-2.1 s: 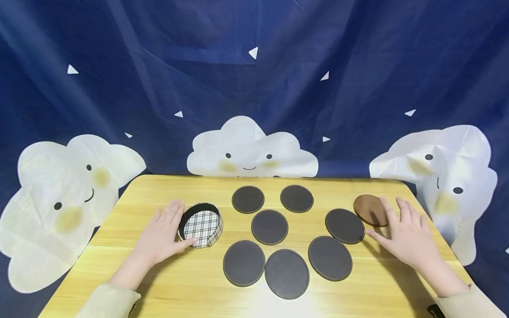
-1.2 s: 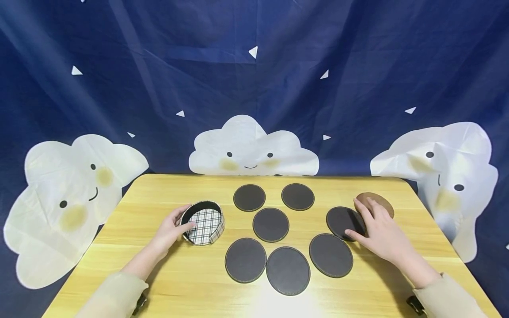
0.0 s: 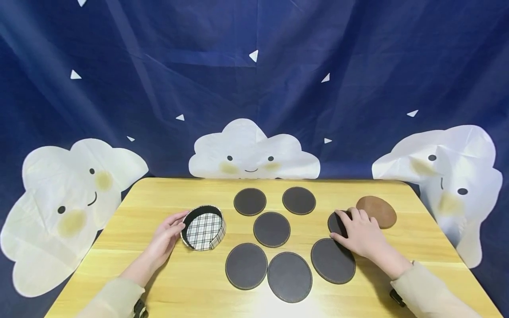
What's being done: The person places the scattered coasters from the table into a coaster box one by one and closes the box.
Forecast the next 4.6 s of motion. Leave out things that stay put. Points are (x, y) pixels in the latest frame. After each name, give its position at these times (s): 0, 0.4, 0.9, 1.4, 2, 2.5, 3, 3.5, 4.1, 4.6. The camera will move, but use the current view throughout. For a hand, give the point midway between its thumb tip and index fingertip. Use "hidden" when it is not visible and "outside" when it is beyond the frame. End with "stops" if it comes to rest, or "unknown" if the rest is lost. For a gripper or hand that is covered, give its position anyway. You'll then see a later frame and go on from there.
round black coaster: (344, 226) (342, 226) (340, 225) (331, 218) (311, 210) (292, 206) (258, 205) (226, 213) (211, 220) (207, 225)
right hand: (332, 224) (328, 224) (328, 224) (319, 217) (298, 212) (278, 210) (243, 210) (211, 221) (196, 226) (191, 230)

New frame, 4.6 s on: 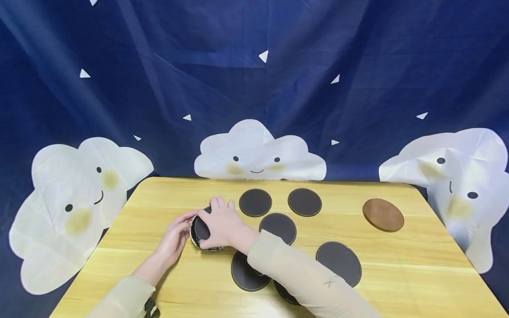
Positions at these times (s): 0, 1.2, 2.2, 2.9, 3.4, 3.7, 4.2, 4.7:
right hand: (197, 230) (200, 235) (212, 215) (250, 194) (271, 190) (278, 191) (287, 197) (291, 200)

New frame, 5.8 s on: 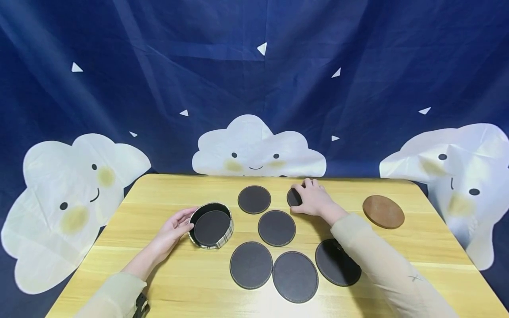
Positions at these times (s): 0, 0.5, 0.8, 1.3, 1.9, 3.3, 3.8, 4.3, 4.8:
round black coaster: (302, 197) (302, 196) (299, 195) (289, 195) (271, 197) (217, 215) (210, 219) (209, 221) (209, 224)
right hand: (291, 199) (290, 199) (287, 196) (278, 196) (259, 197) (204, 220) (197, 225) (195, 227) (196, 231)

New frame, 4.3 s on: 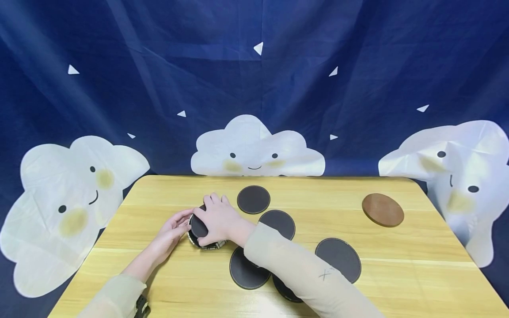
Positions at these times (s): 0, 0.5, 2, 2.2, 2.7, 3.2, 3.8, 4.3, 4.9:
round black coaster: (254, 200) (254, 200) (254, 200) (253, 199) (253, 199) (253, 198) (252, 198) (249, 197) (233, 196)
right hand: (194, 228) (195, 232) (220, 193) (226, 191) (235, 197) (238, 202) (238, 203) (235, 200) (219, 201)

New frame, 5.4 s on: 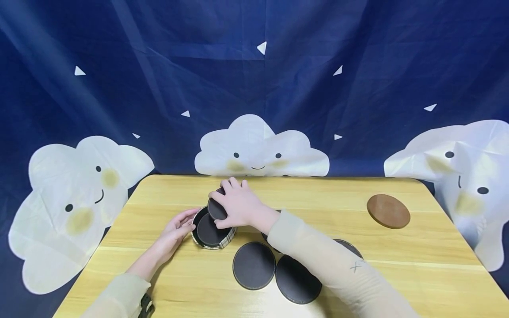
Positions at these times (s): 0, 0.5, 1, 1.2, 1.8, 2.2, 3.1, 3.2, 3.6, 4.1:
round black coaster: (225, 205) (216, 216) (214, 221) (214, 222) stops
right hand: (210, 210) (201, 222) (199, 229) (199, 229) (198, 231) (198, 231) (200, 230) (200, 232) (204, 244) (219, 265)

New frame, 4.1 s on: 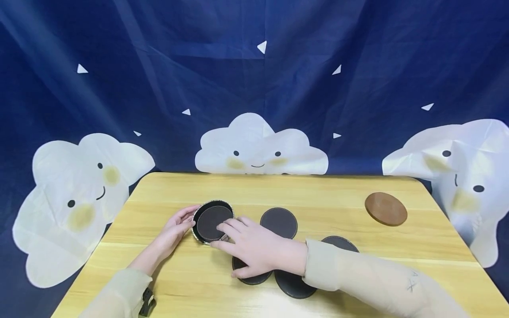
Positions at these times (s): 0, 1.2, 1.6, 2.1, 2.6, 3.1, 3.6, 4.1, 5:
round black coaster: (253, 262) (253, 262) (253, 261) (253, 261) (252, 261) (253, 261) (251, 255) (247, 250) (238, 234)
right hand: (219, 261) (243, 278) (242, 276) (241, 275) (240, 275) (241, 275) (238, 269) (235, 262) (224, 243)

